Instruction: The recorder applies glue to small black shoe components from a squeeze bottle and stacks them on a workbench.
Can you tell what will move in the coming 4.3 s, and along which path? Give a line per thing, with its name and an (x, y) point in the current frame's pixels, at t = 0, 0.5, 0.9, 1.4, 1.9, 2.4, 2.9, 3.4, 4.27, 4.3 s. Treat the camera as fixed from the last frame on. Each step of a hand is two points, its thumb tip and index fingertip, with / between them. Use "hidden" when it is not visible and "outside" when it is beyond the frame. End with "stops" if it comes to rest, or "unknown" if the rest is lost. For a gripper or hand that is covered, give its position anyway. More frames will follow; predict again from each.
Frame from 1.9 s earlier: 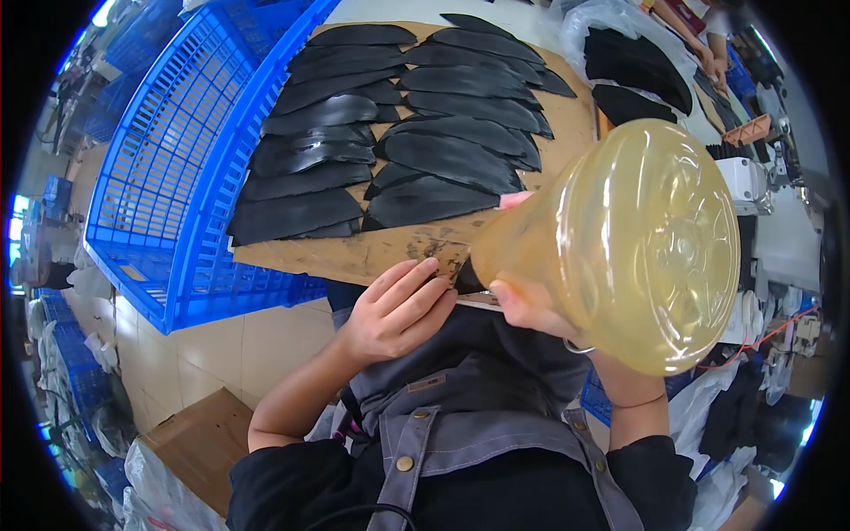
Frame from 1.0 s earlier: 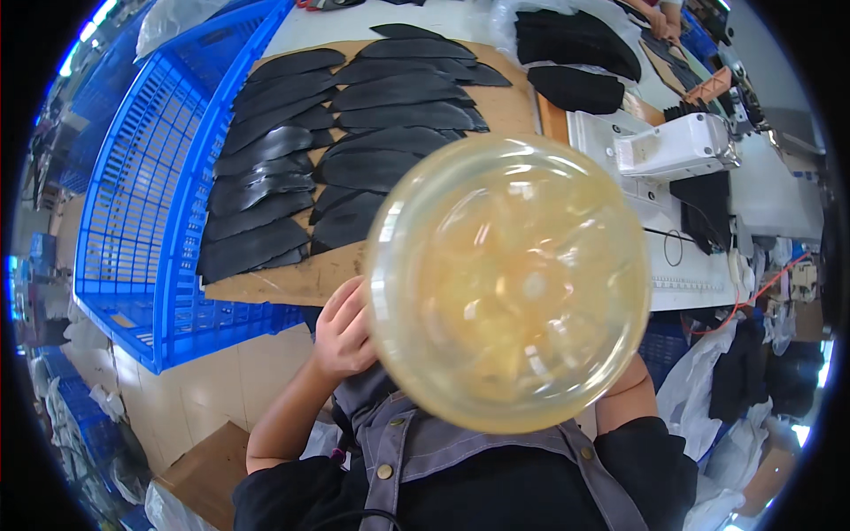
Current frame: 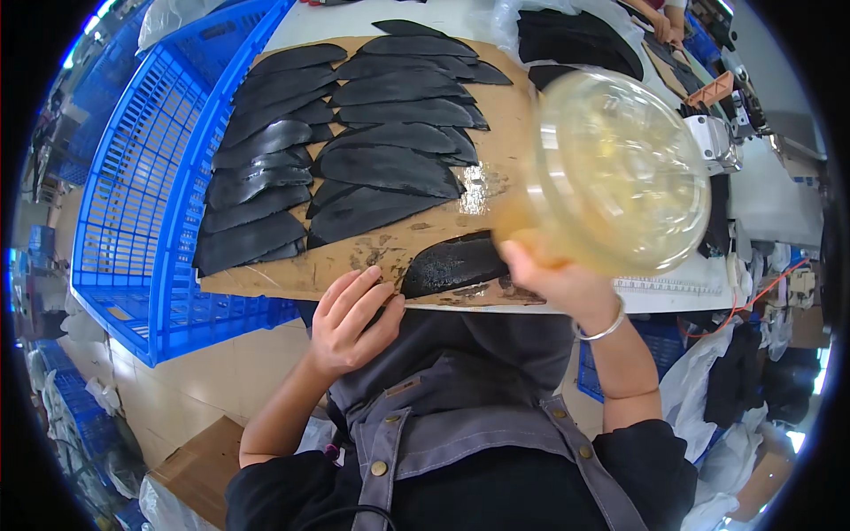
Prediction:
clear squeeze bottle of yellow glue: (604, 183) (569, 277) (695, 260) (650, 253) (645, 253) (646, 251) (644, 250) (643, 247) stops
black curved shoe piece: (462, 264) (462, 264) (462, 264) (462, 264) (442, 264) (451, 267) (377, 222) (254, 253) (250, 247) (249, 246)
left hand: (388, 308)/(399, 300) (390, 310)/(401, 301) (395, 306)/(399, 297) (510, 283)/(516, 272) (525, 279)/(527, 261) (537, 272)/(540, 255) (337, 199)/(341, 190) (199, 270)/(200, 250) (264, 263)/(259, 258) (264, 263)/(258, 258)
right hand: (516, 260)/(526, 209) (504, 292)/(533, 209) (650, 258)/(673, 210) (675, 276)/(645, 218) (673, 269)/(640, 218) (671, 265)/(640, 219) (671, 265)/(640, 219) (670, 260)/(637, 217) stops

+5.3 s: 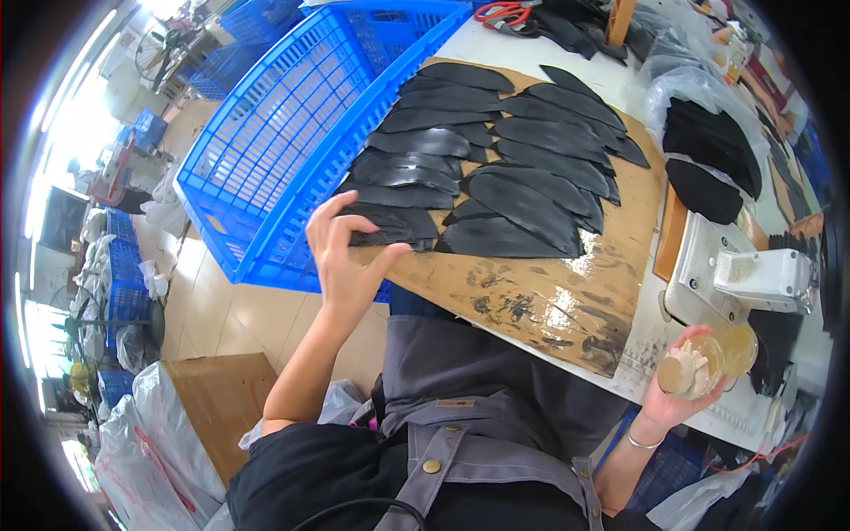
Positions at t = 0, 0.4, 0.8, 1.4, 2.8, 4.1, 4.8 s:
clear squeeze bottle of yellow glue: (709, 360) (704, 358) (697, 356) (697, 354) (700, 349) (680, 304) (717, 295)
black curved shoe piece: (392, 226) (370, 229) stops
stack of black shoe pieces: (704, 191) (704, 191) (709, 195) (711, 197) (574, 320) stops
left hand: (396, 244)/(370, 230) (547, 185)/(536, 182) (690, 210)/(701, 161) (701, 229)/(699, 177) (567, 355)/(615, 301) (501, 325)/(511, 315) (499, 326)/(520, 317)
right hand: (723, 382)/(713, 330) (717, 380)/(707, 332) (713, 377)/(701, 328) (714, 374)/(700, 325) (716, 366)/(701, 322) (553, 336)/(603, 242) (620, 317)/(665, 257)

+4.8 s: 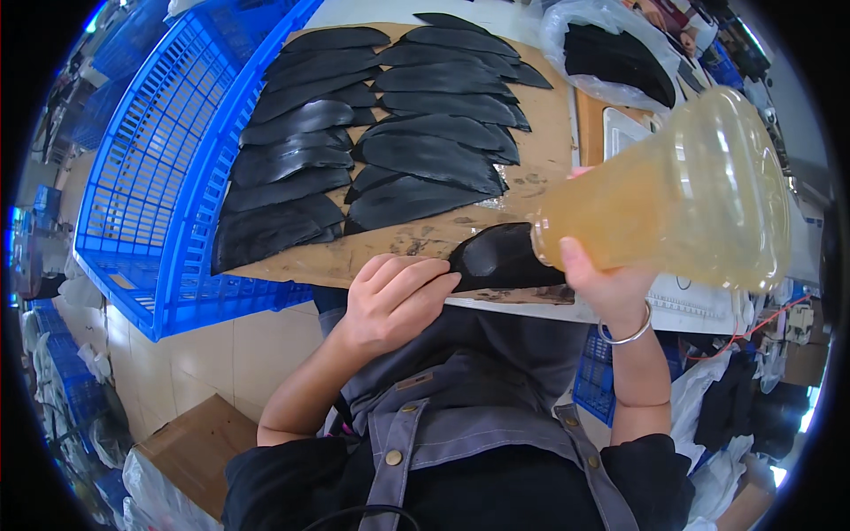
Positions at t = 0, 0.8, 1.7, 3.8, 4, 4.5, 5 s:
clear squeeze bottle of yellow glue: (664, 206) (686, 236) (614, 277) (664, 271) (666, 275) (660, 271) (660, 270)
black curved shoe piece: (505, 252) (505, 252) hidden (553, 255) (542, 250) (372, 26) (406, 54)
left hand: (434, 290)/(454, 276) (435, 291)/(455, 275) (431, 289)/(451, 274) (559, 276)/(565, 239) (556, 261)/(553, 239) outside (497, 49)/(481, 47)
right hand: (563, 249)/(597, 177) (590, 260)/(625, 198) (536, 302)/(590, 204) (687, 287)/(662, 240) (689, 301)/(661, 239) (678, 307)/(646, 237) (677, 302)/(645, 238)

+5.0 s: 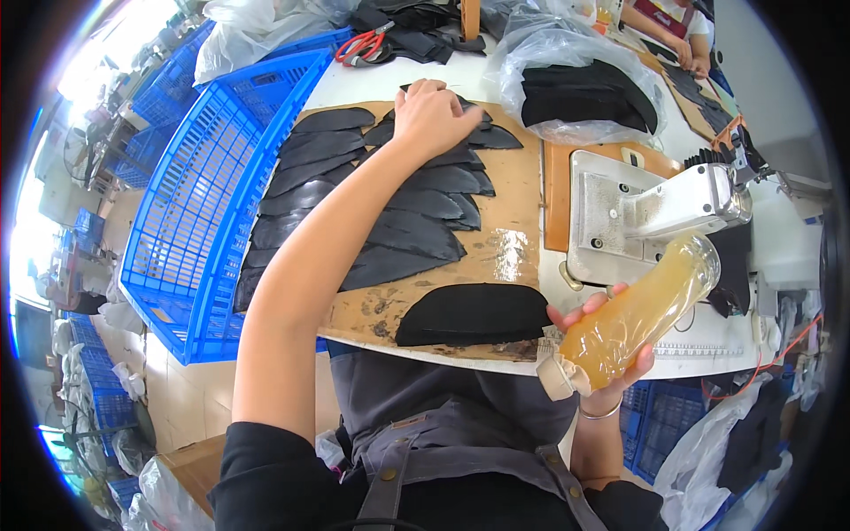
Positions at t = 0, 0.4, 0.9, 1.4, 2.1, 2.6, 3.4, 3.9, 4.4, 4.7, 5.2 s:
clear squeeze bottle of yellow glue: (634, 316) (633, 314) (630, 293) (466, 257) (678, 298) (508, 359) (685, 320) (676, 314) stops
black curved shoe piece: (388, 129) (455, 119) (437, 124) stops
black curved shoe piece: (474, 308) (474, 308) (474, 308) (474, 308) (474, 308) (474, 308) (474, 308) (474, 308) (474, 308) (474, 308) (453, 303)
left hand: (468, 111)/(455, 111) (461, 105)/(437, 97) (403, 340)/(411, 318) (403, 341)/(407, 335) (406, 337)/(416, 326) (407, 349)/(415, 331) (523, 338)/(533, 273) (519, 337)/(538, 286) (523, 333)/(541, 282) (526, 335)/(529, 299) (543, 336)/(542, 321)
right hand: (654, 348)/(618, 283) (646, 352)/(614, 282) (538, 352)/(582, 240) (399, 351)/(422, 242) (586, 312)/(627, 268) (446, 362)/(485, 287) (690, 330)/(682, 284) (687, 328)/(674, 280) stops

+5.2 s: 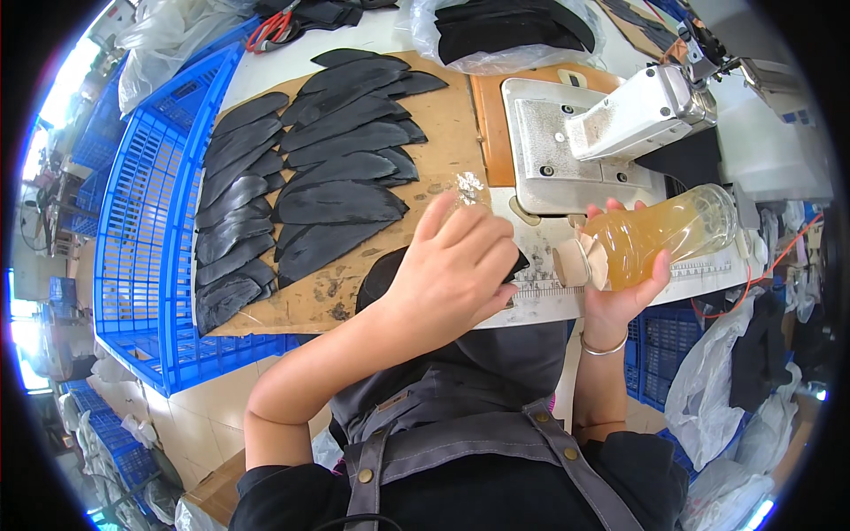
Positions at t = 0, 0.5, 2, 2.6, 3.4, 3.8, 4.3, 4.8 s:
clear squeeze bottle of yellow glue: (647, 239) (638, 246) (603, 243) (531, 192) (568, 184) (641, 244) (626, 234) (647, 227)
black curved shoe piece: (388, 269) (385, 265) (385, 114) (347, 129) stops
left hand: (503, 285)/(496, 268) (497, 296)/(503, 260) (360, 141)/(358, 122) (372, 317)/(373, 298) (372, 315)/(373, 304) (376, 314)/(376, 305) (371, 316)/(372, 309) (465, 298)/(453, 235)
right hand: (667, 252)/(636, 201) (666, 280)/(619, 202) (639, 279)/(576, 213) (427, 302)/(437, 179) (454, 273)/(463, 202) (522, 263)/(567, 177) (519, 265)/(541, 199) (665, 236)/(641, 192)

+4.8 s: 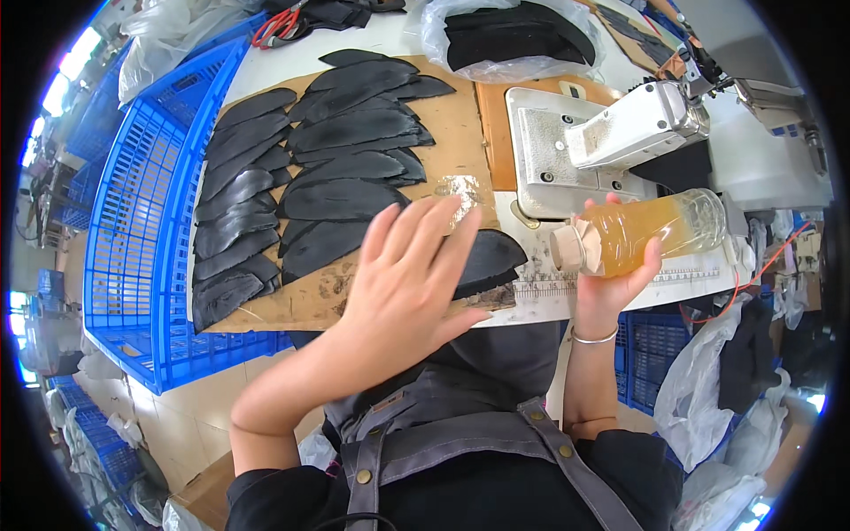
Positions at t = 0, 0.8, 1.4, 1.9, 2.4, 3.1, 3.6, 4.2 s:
clear squeeze bottle of yellow glue: (640, 232) (632, 230) (626, 229) (627, 229) (624, 228) (622, 248) (605, 248) (598, 247)
black curved shoe piece: (489, 254) (489, 254) (489, 254) (489, 254) (390, 271) (395, 268) (419, 250) (375, 153)
left hand: (468, 296)/(460, 234) (486, 285)/(489, 224) (487, 279)/(478, 230) (505, 287)/(510, 238) (502, 299)/(508, 248) (504, 279)/(503, 260) (430, 240)/(419, 226) (374, 152)/(358, 146)

